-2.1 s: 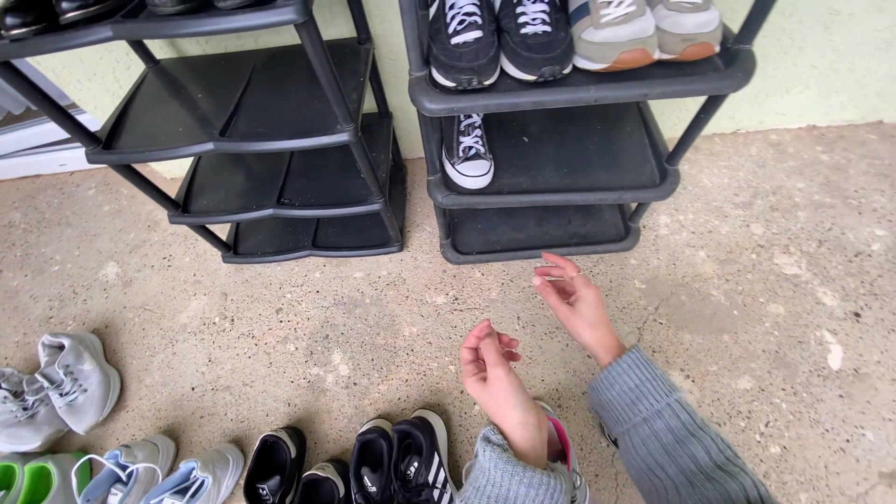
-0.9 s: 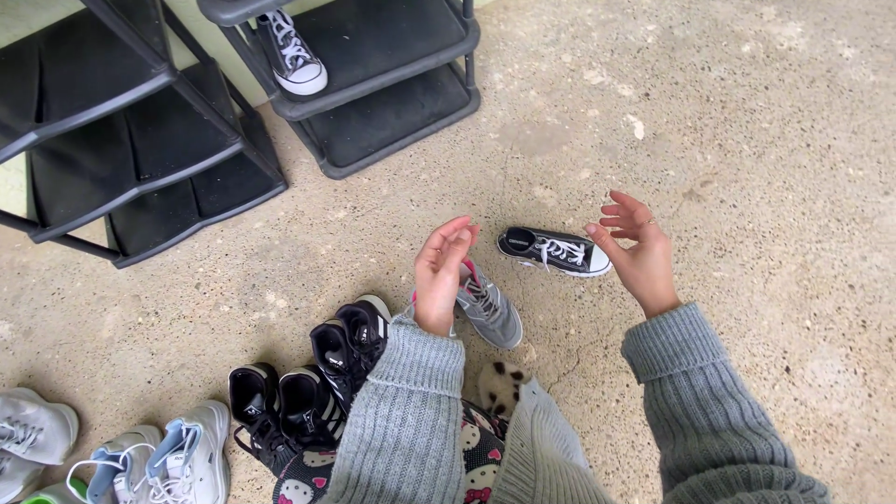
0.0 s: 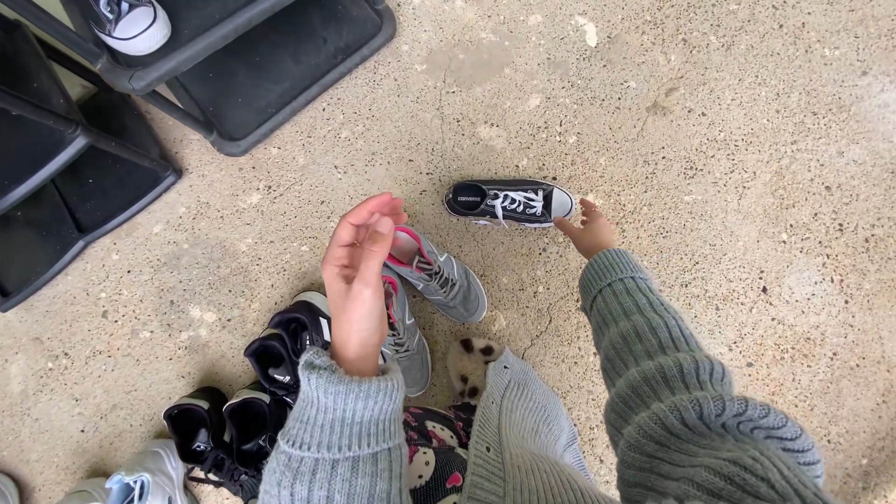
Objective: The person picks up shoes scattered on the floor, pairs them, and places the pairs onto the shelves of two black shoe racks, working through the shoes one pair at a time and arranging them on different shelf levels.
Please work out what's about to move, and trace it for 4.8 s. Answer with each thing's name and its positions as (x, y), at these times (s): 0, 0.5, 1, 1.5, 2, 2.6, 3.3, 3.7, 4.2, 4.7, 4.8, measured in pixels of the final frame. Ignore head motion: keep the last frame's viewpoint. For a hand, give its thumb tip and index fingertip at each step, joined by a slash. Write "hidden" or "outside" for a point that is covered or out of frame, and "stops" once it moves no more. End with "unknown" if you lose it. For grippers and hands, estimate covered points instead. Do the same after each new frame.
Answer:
black canvas sneaker with white toe cap: (510, 203) (513, 201) (510, 195) (458, 134) (376, 155) (304, 84) outside outside outside stops
left hand: (387, 222)/(388, 198) (390, 210)/(396, 189) (396, 223)/(399, 201) (414, 222)/(403, 204) (393, 203)/(366, 187) (321, 200)/(314, 195) (291, 139)/(287, 130) (280, 141)/(276, 132) (264, 151)/(261, 146) (275, 151)/(273, 143) (278, 150)/(275, 141)
right hand: (551, 220)/(580, 201) (554, 201)/(569, 211) (558, 202)/(566, 212) (536, 198)/(540, 209) (444, 246)/(459, 243) (349, 149)/(369, 148) (221, 6)/(237, 13) outside/(216, 12) (232, 74)/(208, 25) (215, 60)/(195, 10) (214, 61)/(196, 13)

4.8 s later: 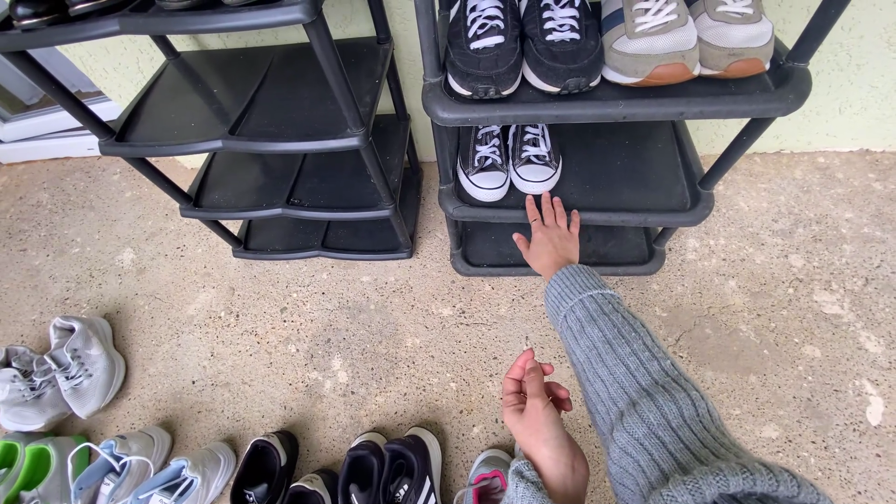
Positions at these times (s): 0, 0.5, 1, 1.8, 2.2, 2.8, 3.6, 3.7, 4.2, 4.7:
gray running shoe with pink lining: outside outside outside outside outside outside outside outside (593, 498) outside
left hand: (532, 366)/(533, 354) (571, 380)/(575, 369) outside outside outside outside outside outside outside outside
right hand: (514, 233)/(529, 197) (553, 278)/(559, 255) (593, 433)/(594, 399) outside outside outside/(561, 495) outside outside outside outside

